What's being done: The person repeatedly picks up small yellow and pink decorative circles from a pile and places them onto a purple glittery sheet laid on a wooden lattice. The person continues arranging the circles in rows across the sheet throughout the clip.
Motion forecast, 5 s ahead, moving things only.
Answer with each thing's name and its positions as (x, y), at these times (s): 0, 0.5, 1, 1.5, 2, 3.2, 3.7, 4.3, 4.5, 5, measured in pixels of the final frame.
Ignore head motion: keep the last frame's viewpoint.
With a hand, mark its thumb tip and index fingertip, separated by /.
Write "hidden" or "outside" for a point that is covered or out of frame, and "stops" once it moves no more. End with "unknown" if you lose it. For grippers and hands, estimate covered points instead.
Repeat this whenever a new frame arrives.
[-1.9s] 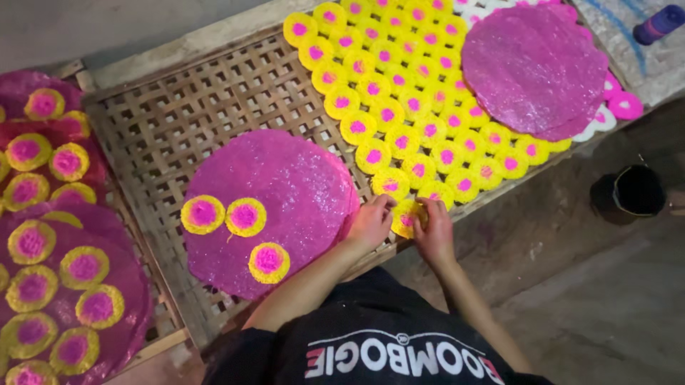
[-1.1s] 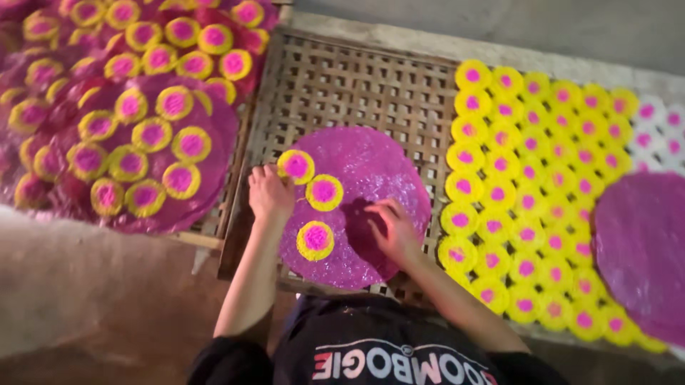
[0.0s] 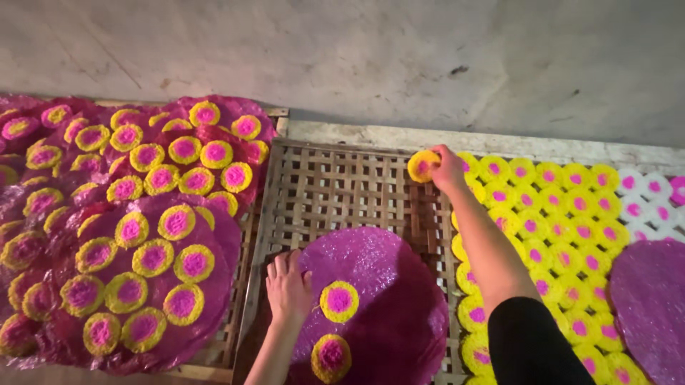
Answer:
yellow disc with pink center: (424, 166) (437, 163) stops
yellow disc with pink center: (339, 301) (319, 286) (293, 266) (308, 277) (417, 208) (441, 182) stops
yellow disc with pink center: (331, 357) (321, 341) (302, 312) (302, 312) (302, 312) (305, 295) (388, 260) (439, 210) stops
round purple plastic sheet: (364, 308) (343, 303) (314, 257) (314, 257) (314, 257) (314, 257) (314, 257) (314, 257) (314, 257) (408, 226)
left hand: (310, 274)/(299, 252) (263, 262)/(258, 263) (283, 270)/(268, 261) (306, 271)/(290, 251) (405, 217)/(400, 201) (293, 312)/(285, 285) (394, 273)/(390, 253) (396, 284)/(393, 263) (392, 289)/(389, 268) (379, 305)/(379, 286)
right hand: (430, 159)/(432, 147) (428, 179)/(431, 157) (348, 284)/(344, 272) (340, 269)/(328, 269) (424, 206)/(417, 194) (381, 265)/(377, 252) (396, 252)/(383, 253) (444, 211)/(445, 194) (420, 221)/(419, 202) (483, 204)/(489, 195)

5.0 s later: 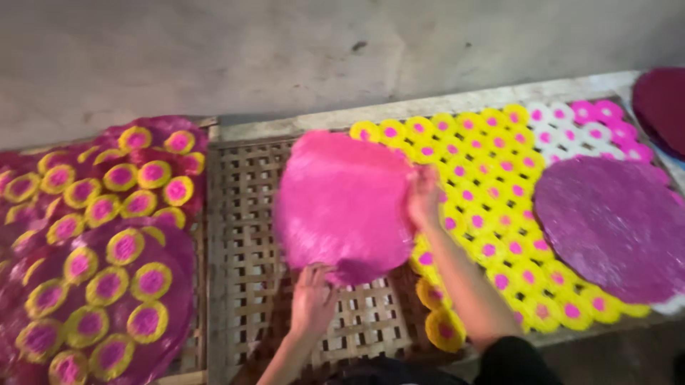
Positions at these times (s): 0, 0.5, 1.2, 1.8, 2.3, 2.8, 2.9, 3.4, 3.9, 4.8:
round purple plastic sheet: (347, 207) (599, 219) hidden hidden hidden (547, 212) stops
round purple plastic sheet: (102, 305) (102, 305) (102, 305) (142, 308) (130, 315) (266, 287) (262, 281) stops
yellow disc with pink center: (79, 264) (79, 264) (79, 264) (79, 264) (124, 266) (285, 236) (285, 236) (285, 236) (288, 240) (340, 241)
yellow disc with pink center: (125, 246) (125, 246) (125, 246) (125, 246) (151, 249) (326, 259) (326, 259) (316, 262) (339, 244) (356, 202)
yellow disc with pink center: (46, 298) (46, 298) (46, 298) (46, 298) (90, 289) (246, 237) stops
yellow disc with pink center: (107, 287) (107, 287) (107, 287) (107, 287) (142, 289) (284, 272) stops
yellow disc with pink center: (151, 281) (151, 281) (151, 281) (151, 281) (171, 283) (309, 301) stops
yellow disc with pink center: (39, 340) (39, 340) (39, 340) (39, 340) (84, 318) (221, 260) stops
yellow disc with pink center: (88, 325) (88, 325) (88, 325) (88, 325) (129, 323) (251, 282) stops
yellow disc with pink center: (147, 322) (147, 322) (147, 322) (147, 322) (180, 324) (287, 329) stops
yellow disc with pink center: (67, 369) (67, 369) (67, 369) (67, 369) (112, 352) (213, 302) stops
yellow disc with pink center: (111, 356) (111, 356) (111, 356) (111, 356) (149, 356) (247, 324) stops
left hand: (336, 288)/(332, 270) (331, 285)/(326, 268) (158, 347)/(136, 342) (99, 345)/(75, 355) (77, 321)/(75, 317) (207, 263)/(199, 255) (212, 261)/(198, 247) (290, 236)/(281, 223) (293, 240)/(286, 233) (358, 253)/(347, 237)
right hand: (413, 172)/(417, 163) outside (289, 233)/(284, 224) (214, 234)/(220, 227) (202, 236)/(203, 232) (350, 286)/(353, 278) (351, 283)/(355, 268) (327, 277)/(328, 257) (359, 236)/(361, 231) (374, 227)/(359, 231)

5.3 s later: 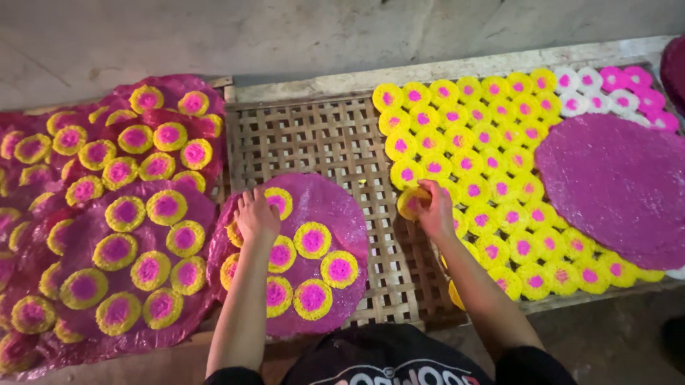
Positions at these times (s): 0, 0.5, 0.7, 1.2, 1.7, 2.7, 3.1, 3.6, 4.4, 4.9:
yellow disc with pink center: (276, 203) (324, 217) (383, 237) (416, 231) (423, 236) stops
yellow disc with pink center: (312, 240) (312, 240) (312, 240) (311, 239) (407, 262) (430, 270) stops
yellow disc with pink center: (339, 268) (339, 268) (339, 268) (339, 268) (342, 259) (427, 282) (446, 315) stops
yellow disc with pink center: (236, 232) (236, 232) (236, 232) (236, 232) (236, 232) (236, 232) (236, 232) (257, 233) (285, 215) (374, 137)
yellow disc with pink center: (312, 298) (312, 298) (312, 298) (312, 298) (312, 298) (312, 298) (323, 294) (376, 195) (370, 102) (372, 107)
left hand: (275, 208)/(261, 189) (334, 232)/(324, 224) (357, 250)/(348, 233) (305, 241)/(297, 229) (343, 265)/(339, 245) (330, 291)/(326, 266) (324, 293)/(315, 281) (285, 247)/(263, 235) (285, 215)/(276, 200) (361, 154)/(354, 137)
right hand: (415, 200)/(419, 183) (367, 228)/(355, 226) (392, 236)/(390, 227) (418, 230)/(425, 214) (410, 262)/(412, 247) (431, 293)/(436, 271) (401, 293)/(402, 276) (376, 193)/(373, 177) (368, 103)/(376, 83) (379, 136)/(375, 123)

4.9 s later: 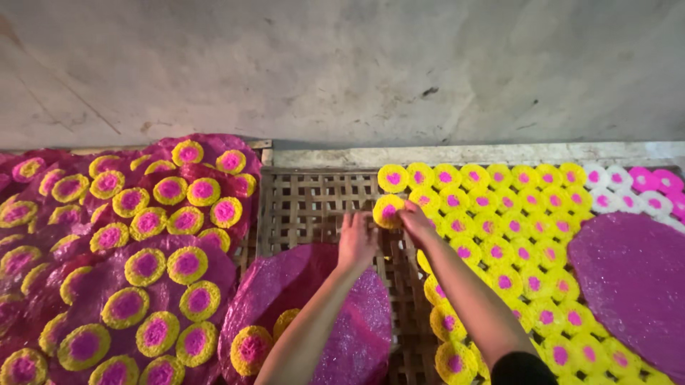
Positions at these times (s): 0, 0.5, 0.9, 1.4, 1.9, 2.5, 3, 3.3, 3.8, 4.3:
yellow disc with pink center: (287, 324) (287, 324) (287, 324) (311, 365) (387, 241) (399, 249) stops
yellow disc with pink center: (252, 350) (252, 350) (252, 350) (252, 350) (239, 371) (342, 333) (395, 274) (397, 276) stops
yellow disc with pink center: outside outside outside outside outside outside outside outside (391, 301) hidden
left hand: (375, 230)/(369, 213) (387, 239)/(385, 210) (284, 334)/(278, 298) (335, 363)/(324, 342) (237, 367)/(224, 348) (345, 344)/(336, 328) outside/(276, 378) outside outside/(372, 360) outside/(363, 372)
right hand: (395, 210)/(392, 197) (402, 206)/(399, 183) (384, 287)/(393, 261) (355, 330)/(332, 337) (395, 236)/(393, 218) (367, 303)/(353, 305) (403, 265)/(401, 248) (389, 288)/(390, 271) (393, 294)/(395, 281) (372, 290)/(383, 268)

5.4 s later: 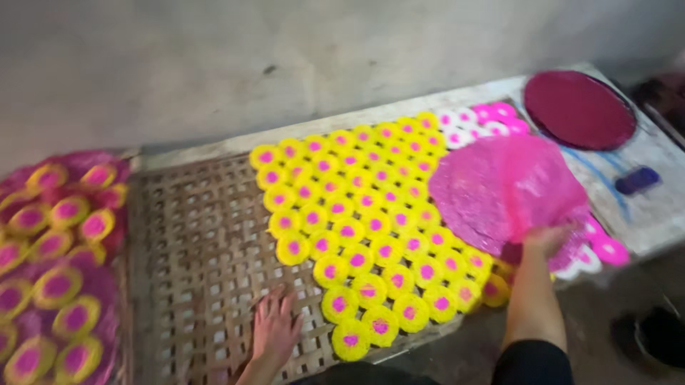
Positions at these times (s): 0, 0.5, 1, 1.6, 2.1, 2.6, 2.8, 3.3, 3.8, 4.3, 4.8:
round purple plastic sheet: (535, 192) hidden hidden (410, 203) stops
round purple plastic sheet: outside outside (57, 362) (55, 349) (146, 313) stops
yellow disc with pink center: (9, 299) (9, 299) (9, 299) (123, 267) (233, 257) (260, 272) (282, 293) (257, 286) (242, 286) stops
yellow disc with pink center: (57, 287) (57, 287) (57, 287) (149, 269) (251, 284) (251, 284) (251, 284) (241, 292) (297, 324) (287, 309) (283, 314)
yellow disc with pink center: outside outside outside (67, 313) (109, 299) (149, 285) stops
yellow disc with pink center: (77, 318) (77, 318) (77, 318) (120, 320) (144, 335) (144, 335) (144, 335) (144, 335) (144, 335) (144, 335) (201, 336)
yellow disc with pink center: outside outside outside (13, 342) (109, 285) stops
yellow disc with pink center: (11, 370) (11, 370) (11, 370) (83, 346) (136, 325) stops
yellow disc with pink center: outside outside outside (40, 384) (102, 327) stops
yellow disc with pink center: outside outside outside outside (109, 363) stops
yellow disc with pink center: (78, 358) (78, 358) (78, 358) (131, 360) (141, 362) stops
left hand: (303, 319)/(294, 292) (285, 305)/(277, 285) outside (4, 353)/(5, 353) (216, 270)/(212, 256) (275, 280)/(270, 272) (261, 285)/(259, 268) (248, 290)/(239, 278) (298, 324)/(303, 304) (281, 306)/(281, 295) (250, 341)/(244, 334)
right hand: (593, 221)/(573, 216) (294, 251)/(290, 237) (162, 267)/(159, 248) (196, 266)/(197, 260) (289, 314)/(289, 301) (294, 278)/(287, 277) (302, 289)/(302, 277) (301, 281)/(302, 263) (321, 326)/(320, 310) (309, 307)/(314, 286) (296, 349)/(288, 345)

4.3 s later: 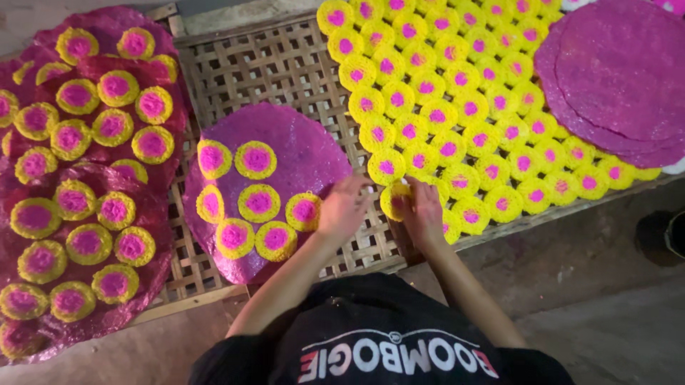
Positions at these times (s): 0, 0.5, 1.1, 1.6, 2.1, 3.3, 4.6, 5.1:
yellow disc with pink center: (255, 159) (255, 159) (255, 159) (255, 159) (268, 161) (304, 19) stops
yellow disc with pink center: (304, 212) (333, 222) (408, 237) (418, 252) (418, 252) hidden hidden hidden
yellow disc with pink center: (213, 158) (213, 158) (213, 158) (222, 165) (229, 162) (287, 68) hidden hidden
yellow disc with pink center: (259, 202) (259, 202) (259, 202) (259, 202) (259, 202) (259, 202) (268, 80) (235, 28)
yellow disc with pink center: (210, 204) (210, 204) (210, 204) (210, 204) (210, 204) (210, 204) (210, 204) (224, 207)
left hand: (368, 197)/(367, 186) (336, 229)/(326, 221) (360, 237)/(359, 224) (245, 174)/(205, 155) (243, 157)/(223, 150) (308, 91)/(290, 75) (289, 139)/(264, 126) (232, 217)/(216, 211)
right hand: (399, 200)/(407, 180) (379, 239)/(366, 235) (413, 241)/(415, 220) (351, 212)/(349, 190) (271, 164)/(265, 158) (306, 68)/(295, 82) (291, 78)/(280, 69) (268, 34)/(255, 9)

